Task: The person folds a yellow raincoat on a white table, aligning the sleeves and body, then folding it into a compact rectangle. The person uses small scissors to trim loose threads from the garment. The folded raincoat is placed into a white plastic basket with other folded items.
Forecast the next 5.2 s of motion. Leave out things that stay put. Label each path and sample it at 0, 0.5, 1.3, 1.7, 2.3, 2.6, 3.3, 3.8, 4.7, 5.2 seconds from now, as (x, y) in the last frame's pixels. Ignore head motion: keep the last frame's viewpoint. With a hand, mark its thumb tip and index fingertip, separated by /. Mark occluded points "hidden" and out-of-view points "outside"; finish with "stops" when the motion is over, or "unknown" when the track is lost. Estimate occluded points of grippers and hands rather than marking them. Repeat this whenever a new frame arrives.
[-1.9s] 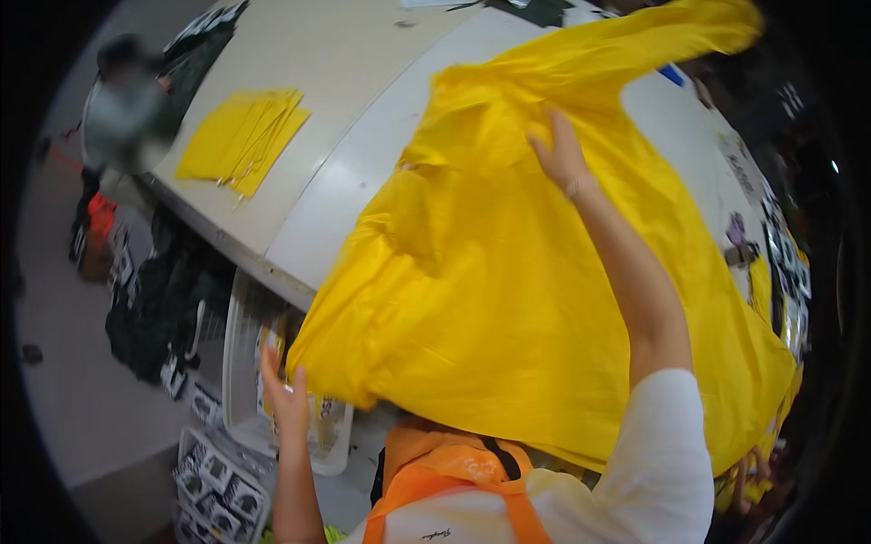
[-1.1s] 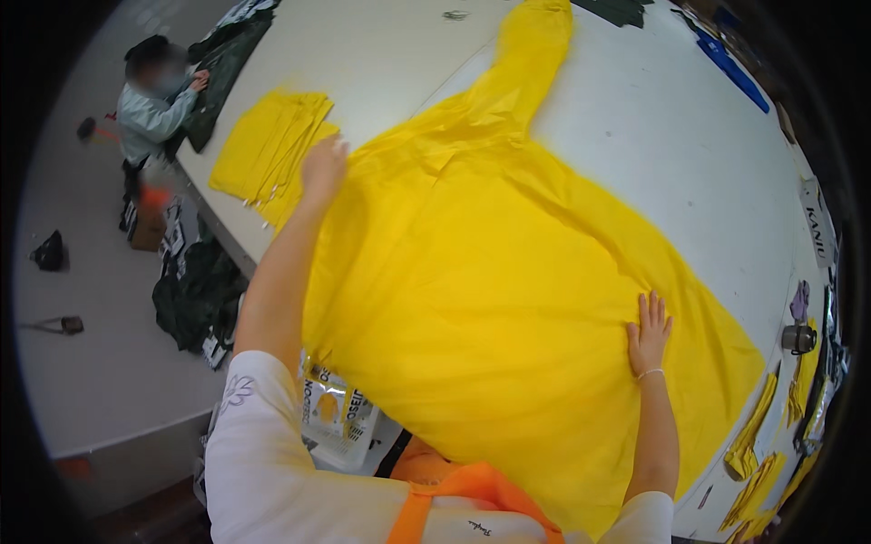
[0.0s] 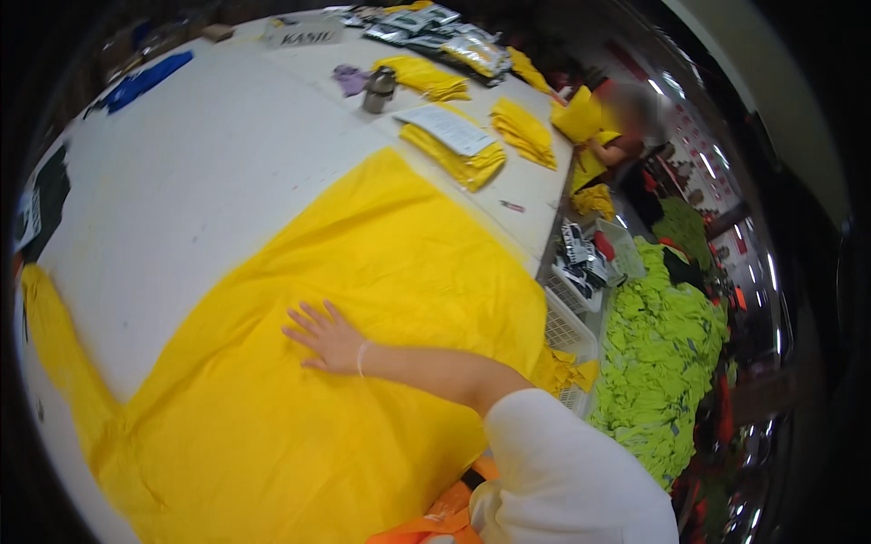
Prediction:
yellow raincoat: (327, 354) (312, 373) (325, 345) (387, 323) (349, 310) (400, 263) (412, 255) (421, 213) (275, 367) (275, 367)
left hand: outside outside outside outside outside (367, 388)/(333, 377) (443, 202)/(421, 202) (446, 166)/(435, 167) (442, 194)/(427, 177) (378, 280)/(349, 270)
right hand: (305, 364)/(287, 329) (367, 368)/(361, 329) (510, 264)/(509, 268) (548, 145)/(537, 151) (504, 270)/(504, 267) (515, 275)/(510, 259) (471, 240)/(462, 231) (431, 202)/(426, 196) (469, 203)/(467, 205) (504, 293)/(486, 272)

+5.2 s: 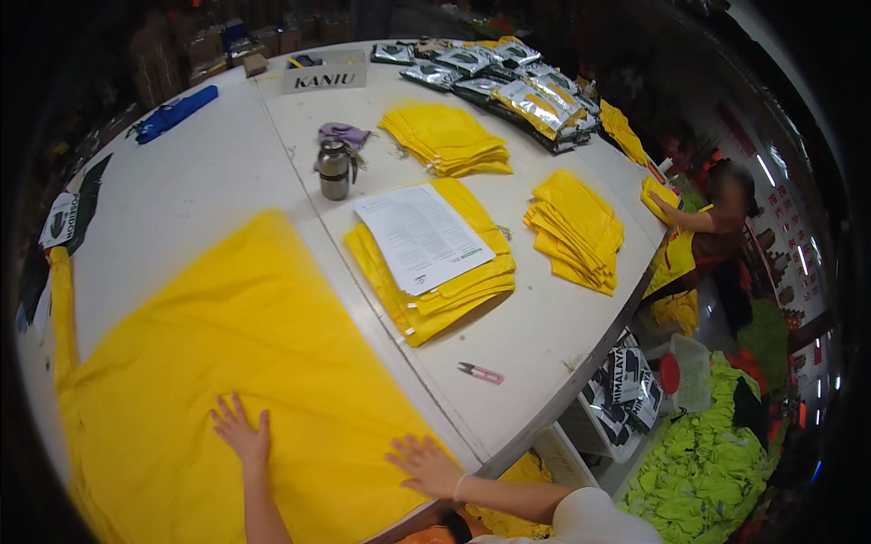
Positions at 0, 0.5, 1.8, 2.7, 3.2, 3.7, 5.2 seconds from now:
yellow raincoat: (231, 394) (231, 394) (189, 458) (178, 448) (160, 462) (123, 488) (235, 426)
left hand: (262, 414)/(234, 395) outside unknown
right hand: (403, 482)/(389, 452) outside/(312, 528) (288, 454)/(297, 452) (233, 524)/(235, 516) outside (142, 515)/(141, 511) (453, 401)/(457, 389)

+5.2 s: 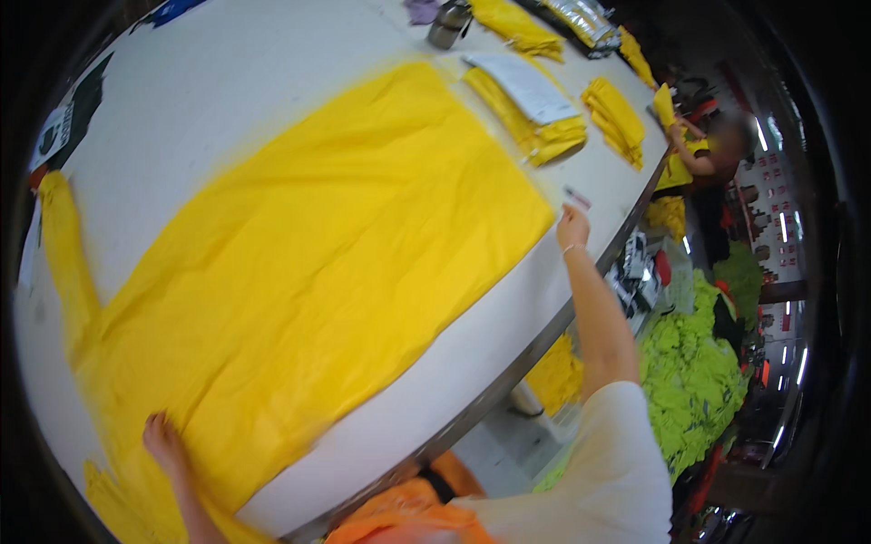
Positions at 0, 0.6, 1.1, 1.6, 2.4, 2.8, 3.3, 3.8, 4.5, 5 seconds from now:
yellow raincoat: (320, 279) (284, 290) (210, 383) (183, 384) (184, 383) (186, 379) (186, 375) (180, 387) (208, 363) (225, 351)
small pink thread scissors: (577, 199) (585, 190) (255, 330) (173, 410) (171, 408) (164, 417) (165, 414) (164, 395) (173, 407) (169, 393)
left hand: (164, 426)/(158, 415) (169, 417)/(165, 412) (177, 410)/(173, 407) (176, 410)/(174, 410) (175, 408)/(172, 407) (172, 405)/(174, 405) (173, 404)/(173, 403) (173, 420)/(168, 419) (179, 413)/(176, 407) (184, 401)/(178, 397)
right hand: (564, 213)/(564, 204) (581, 191)/(582, 182) (266, 340)/(257, 314) (186, 408)/(187, 397) (187, 408)/(187, 399) (181, 416)/(181, 406) (179, 411)/(184, 405) (178, 389)/(182, 380) (189, 400)/(191, 395) (185, 389)/(192, 383)

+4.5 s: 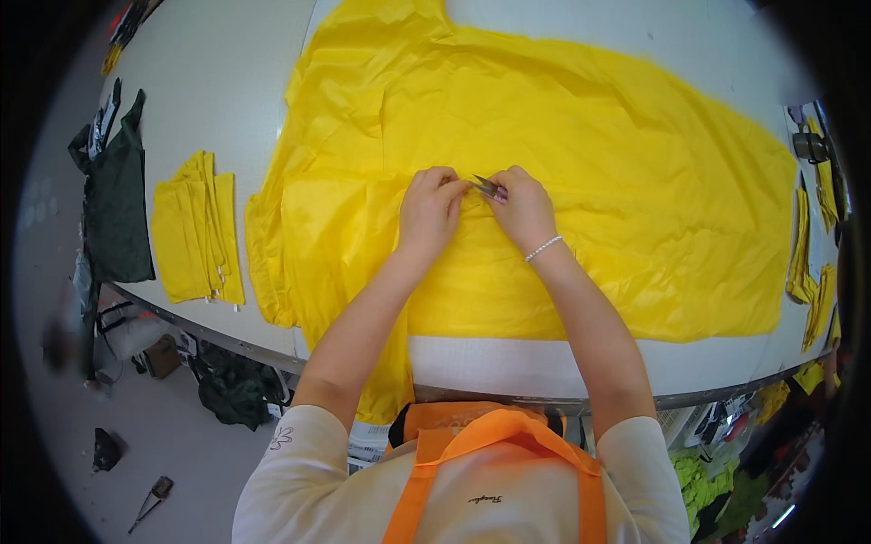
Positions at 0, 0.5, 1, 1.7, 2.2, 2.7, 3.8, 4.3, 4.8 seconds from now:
yellow raincoat: (510, 177) (511, 179) (513, 171) (511, 172) (544, 183) (544, 183) (519, 144) (549, 148) (545, 169)
small pink thread scissors: (491, 189) (502, 173) (519, 176) (490, 183) (647, 251) (773, 326) (769, 336) stops
left hand: (459, 194)/(464, 187) (483, 190)/(479, 180) (476, 177)/(470, 176) (467, 170)/(465, 170) (428, 422)/(424, 419) (439, 423)/(425, 422) (400, 365)/(370, 331) (322, 278)/(298, 254) (310, 274)/(297, 259)
right hand: (487, 194)/(492, 191) (492, 180)/(499, 181) (513, 181)/(520, 175) (492, 184)/(499, 184) (654, 260)/(656, 249) (772, 323)/(774, 322) (621, 396)/(640, 341) (702, 268)/(707, 266) (753, 296)/(752, 295)

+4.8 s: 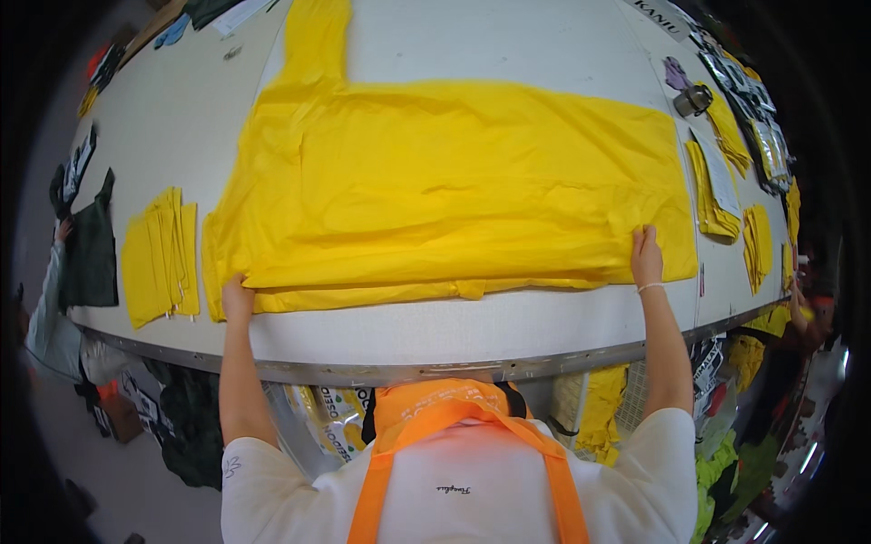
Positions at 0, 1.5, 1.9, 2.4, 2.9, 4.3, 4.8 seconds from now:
yellow raincoat: (449, 197) (453, 215) (487, 244) (483, 273) (438, 280) (371, 282) (456, 263)
left hand: (253, 286)/(243, 275) (275, 108)/(263, 104) (253, 272)/(242, 258) (260, 318)/(248, 300) (291, 333)/(275, 315) (253, 246)/(228, 219) (269, 230)/(256, 193)
right hand: (642, 227)/(645, 229) (606, 121)/(601, 113) (653, 251)/(648, 230) (633, 292)/(634, 267) (621, 210)/(625, 194) (785, 426)/(783, 415) (653, 222)/(658, 228)

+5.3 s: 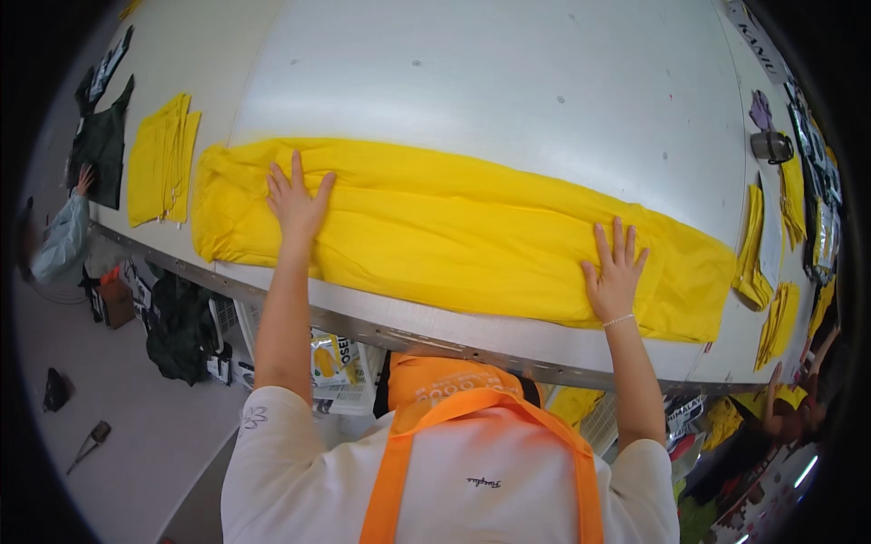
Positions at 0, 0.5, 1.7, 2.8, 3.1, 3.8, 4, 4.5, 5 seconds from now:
yellow raincoat: (463, 234) (482, 218) (309, 166) (341, 194) (320, 196) (233, 173) (199, 172) (197, 172) (235, 172)
left hand: (332, 177)/(295, 152) (373, 150)/(346, 111) (497, 220)/(478, 180) (472, 297)/(475, 294) (469, 296)/(479, 292) (214, 114)/(227, 118) (148, 183)/(155, 176) (208, 210)/(224, 204) (222, 190)/(226, 186)
right hand: (585, 260)/(599, 227) (667, 262)/(669, 249) (180, 149)/(210, 113) (471, 137)/(492, 137) (384, 206)/(365, 161) (214, 185)/(216, 166) (195, 167)/(180, 162) (207, 141)/(194, 136) (265, 94)/(285, 91)

